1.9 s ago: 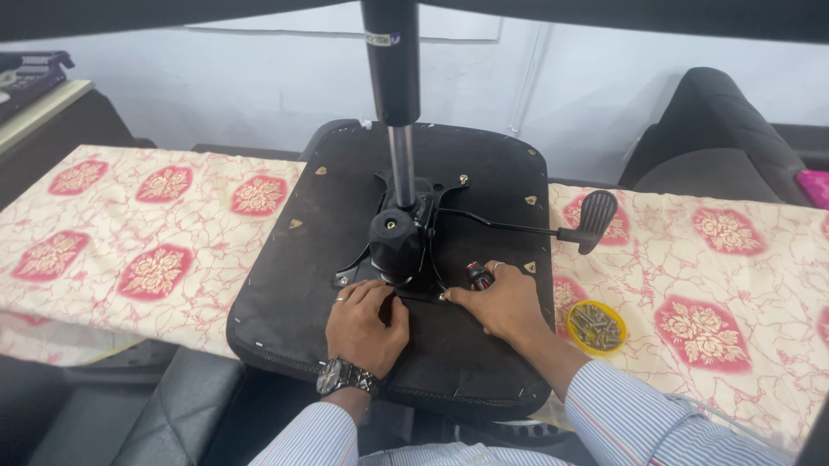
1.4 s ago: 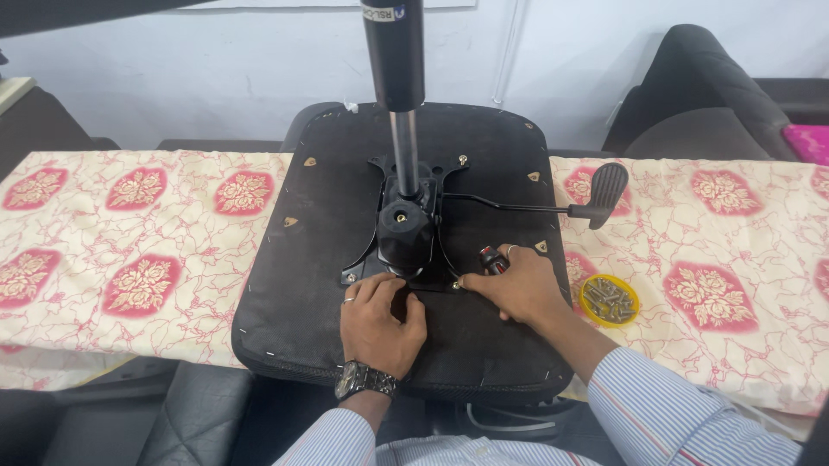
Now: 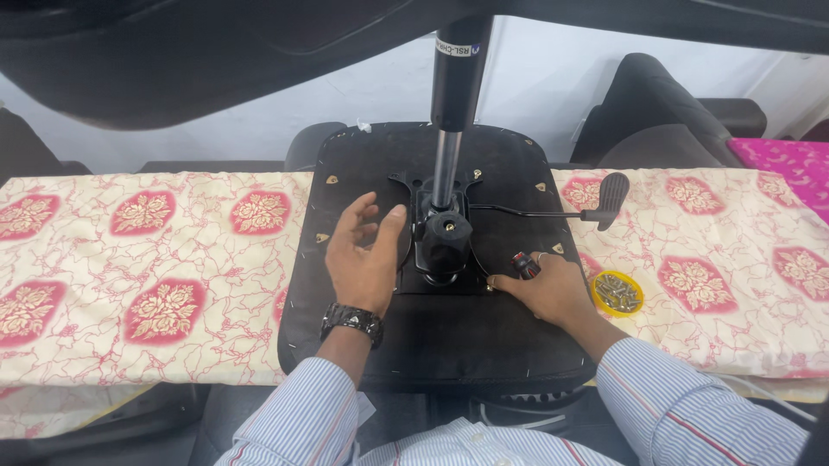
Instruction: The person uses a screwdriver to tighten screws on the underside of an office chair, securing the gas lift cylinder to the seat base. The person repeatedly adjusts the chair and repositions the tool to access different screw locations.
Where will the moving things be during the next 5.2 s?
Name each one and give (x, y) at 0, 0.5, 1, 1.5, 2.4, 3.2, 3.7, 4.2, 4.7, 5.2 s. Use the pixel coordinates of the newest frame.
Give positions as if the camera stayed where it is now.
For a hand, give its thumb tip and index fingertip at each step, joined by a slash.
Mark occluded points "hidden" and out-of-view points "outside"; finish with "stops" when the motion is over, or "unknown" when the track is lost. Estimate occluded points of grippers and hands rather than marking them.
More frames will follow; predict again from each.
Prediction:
red and black screwdriver: (526, 267) (584, 317) (573, 323) (551, 298) (563, 127) (525, 93) (519, 99) (503, 92) (507, 84) (503, 79)
black chair base with gas lift and mounting plate: (456, 93) (463, 90) (462, 75) stops
left hand: (399, 213)/(371, 196) (457, 255)/(450, 212) (429, 305)/(423, 254) (458, 291)/(455, 287) (565, 249)/(541, 193) (538, 257)/(520, 184) (533, 257)/(524, 183) (528, 263)/(525, 179) stops
right hand: (487, 279)/(529, 288) (558, 254)/(557, 271) (532, 275)/(542, 280) (543, 240)/(542, 240) (570, 119)/(615, 88) (525, 90)/(560, 50) (517, 97)/(544, 57) (496, 77)/(520, 52) (502, 75)/(523, 48) (500, 72)/(516, 41)

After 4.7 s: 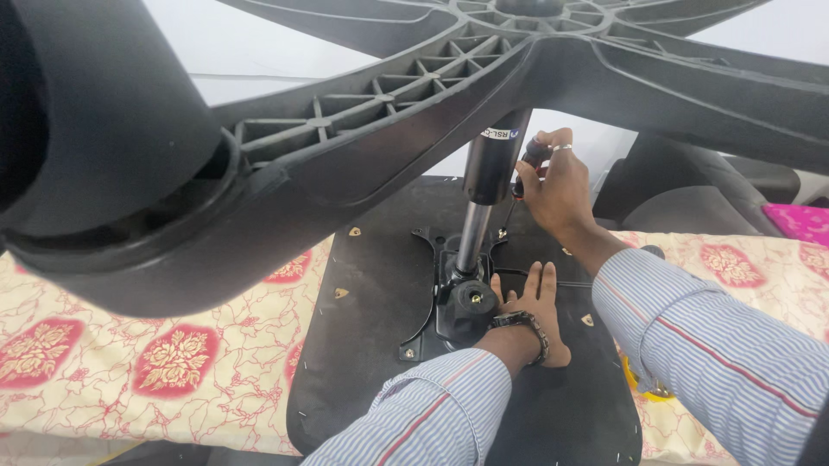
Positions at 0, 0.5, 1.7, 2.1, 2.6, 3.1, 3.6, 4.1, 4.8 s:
red and black screwdriver: (526, 172) (522, 168) (532, 165) (532, 173) (531, 158) (530, 156) (528, 154) (537, 160) (519, 179)
black chair base with gas lift and mounting plate: (491, 168) (491, 168) (498, 169) (495, 171) (489, 164) (493, 153) (495, 148) (498, 149) (487, 175)
left hand: (555, 356)/(547, 264) (553, 361)/(545, 264) (511, 203)/(482, 177) (505, 204)/(483, 173) (498, 201)/(477, 169) (533, 161)/(496, 139) (523, 161)/(495, 135) (526, 159)/(500, 135) (472, 264)/(460, 242)

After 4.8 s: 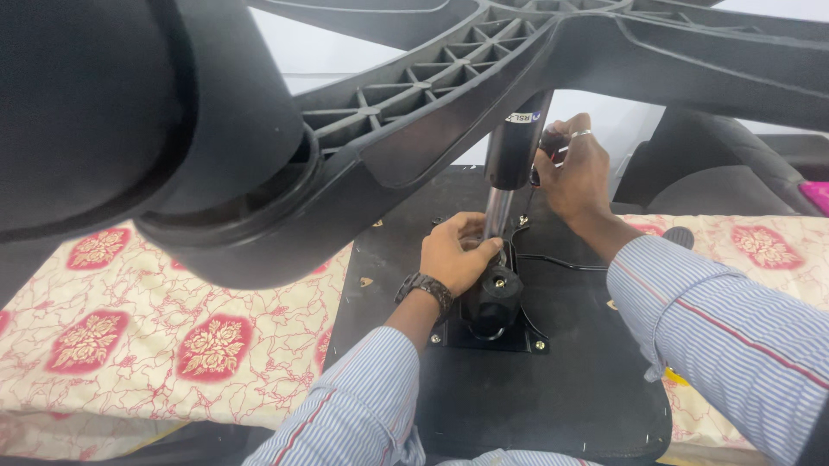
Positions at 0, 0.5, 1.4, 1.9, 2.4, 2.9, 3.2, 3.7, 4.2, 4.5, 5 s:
red and black screwdriver: (544, 158) (553, 178) (546, 172) (547, 175) (542, 162) (538, 154) (538, 169) (576, 177) (561, 280) (532, 339) (505, 349)
black chair base with gas lift and mounting plate: (514, 153) (506, 154) (507, 159) (507, 153) (506, 137) (514, 137) (505, 140) (508, 144) (498, 165) stops
left hand: (498, 241)/(486, 221) (454, 319)/(460, 294) (456, 331)/(460, 304) (468, 334)/(457, 297) (494, 230)/(476, 207) (511, 223)/(500, 226) (508, 227)/(499, 229) (509, 238)/(500, 235) (584, 295)/(559, 311) (546, 355)/(530, 351) (515, 373)/(501, 378)
right hand: (540, 154)/(560, 130) (546, 165)/(582, 145) (541, 158)/(569, 131) (545, 168)/(569, 171) (539, 163)/(540, 157) (545, 165)/(527, 157) (550, 173)/(541, 170) (573, 166)/(566, 190) (571, 282)/(546, 310) (565, 311)/(573, 332) (510, 207)/(528, 229)

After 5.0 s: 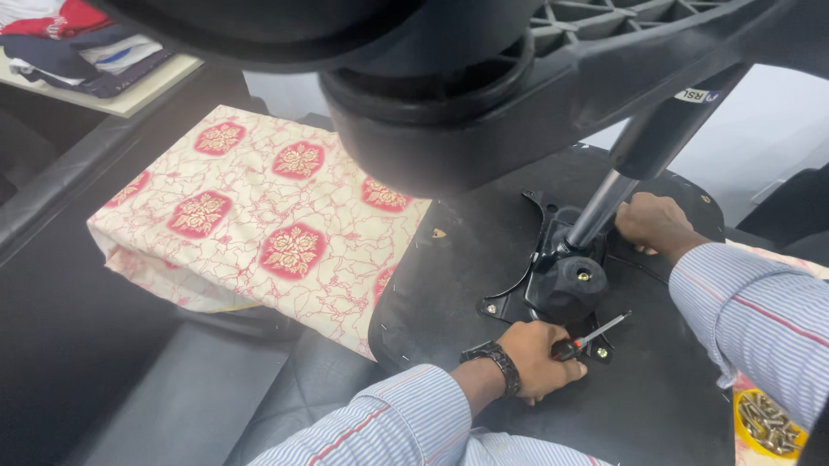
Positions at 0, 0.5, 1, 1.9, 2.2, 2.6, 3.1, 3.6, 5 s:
red and black screwdriver: (579, 343) (578, 340) (575, 340) (649, 343) (698, 300) (651, 235) (664, 221) (674, 218) (755, 223)
left hand: (584, 369)/(564, 370) (584, 364)/(564, 369) (583, 365)/(565, 366) (650, 370)/(628, 348) (663, 370)/(622, 301) (589, 392)/(580, 364) (583, 379)/(582, 366) stops
right hand: (621, 204)/(633, 234) (608, 210)/(627, 216) (614, 213)/(633, 221) (657, 323)/(684, 351) (760, 311)/(768, 340) (672, 246)/(692, 260) (693, 245)/(710, 244) (710, 242)/(724, 242) (724, 238)/(708, 245)

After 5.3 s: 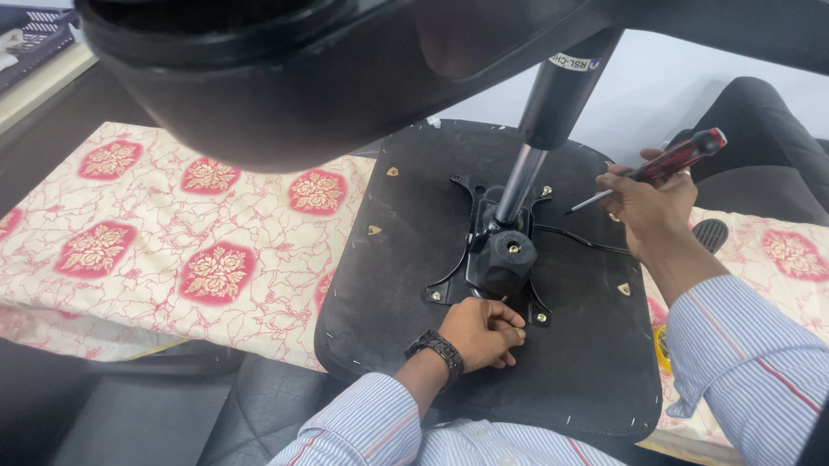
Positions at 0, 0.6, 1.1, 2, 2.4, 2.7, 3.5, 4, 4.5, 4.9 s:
red and black screwdriver: (654, 170) (628, 141) (594, 129) (589, 132) (588, 140) (606, 111) (549, 153) (552, 151) (547, 145) (548, 160)
left hand: (520, 335)/(519, 329) (520, 334)/(520, 329) (524, 331)/(524, 327) (517, 311)/(516, 304) (512, 309)/(510, 301) (514, 315)/(513, 305) (513, 313)/(512, 306) (513, 311)/(512, 303) stops
right hand: (612, 177)/(639, 161) (621, 131)/(670, 111) (577, 130)/(620, 100) (599, 145)/(582, 134) (595, 153)/(596, 134) (593, 115)/(622, 131) (542, 175)/(550, 182) (539, 171)/(550, 181) (537, 168)/(553, 178) (541, 175)/(560, 179)

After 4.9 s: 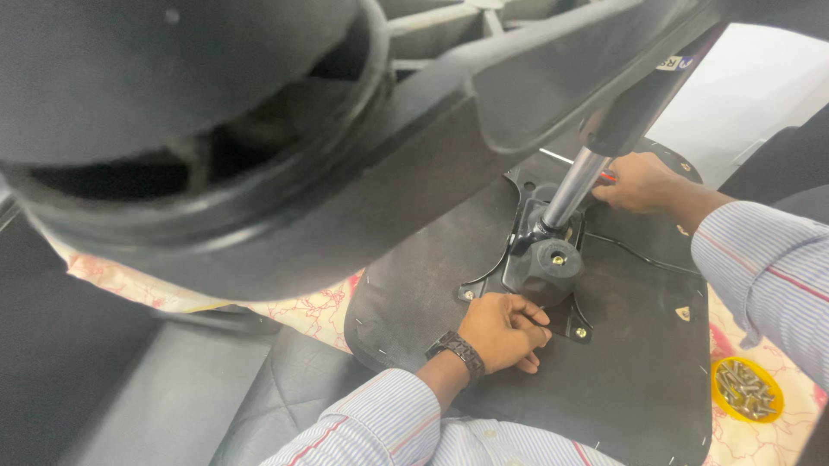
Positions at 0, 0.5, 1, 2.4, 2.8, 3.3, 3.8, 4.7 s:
red and black screwdriver: (606, 176) (670, 149) (667, 149) (644, 142) (643, 139) (645, 151) (653, 149) (639, 152)
right hand: (596, 192)/(617, 198) (687, 151)/(709, 136) (665, 137)/(704, 103) (653, 115)/(665, 110) (651, 125)/(655, 102) (658, 141)/(665, 102) (661, 133)/(677, 93) (654, 142)/(656, 104)

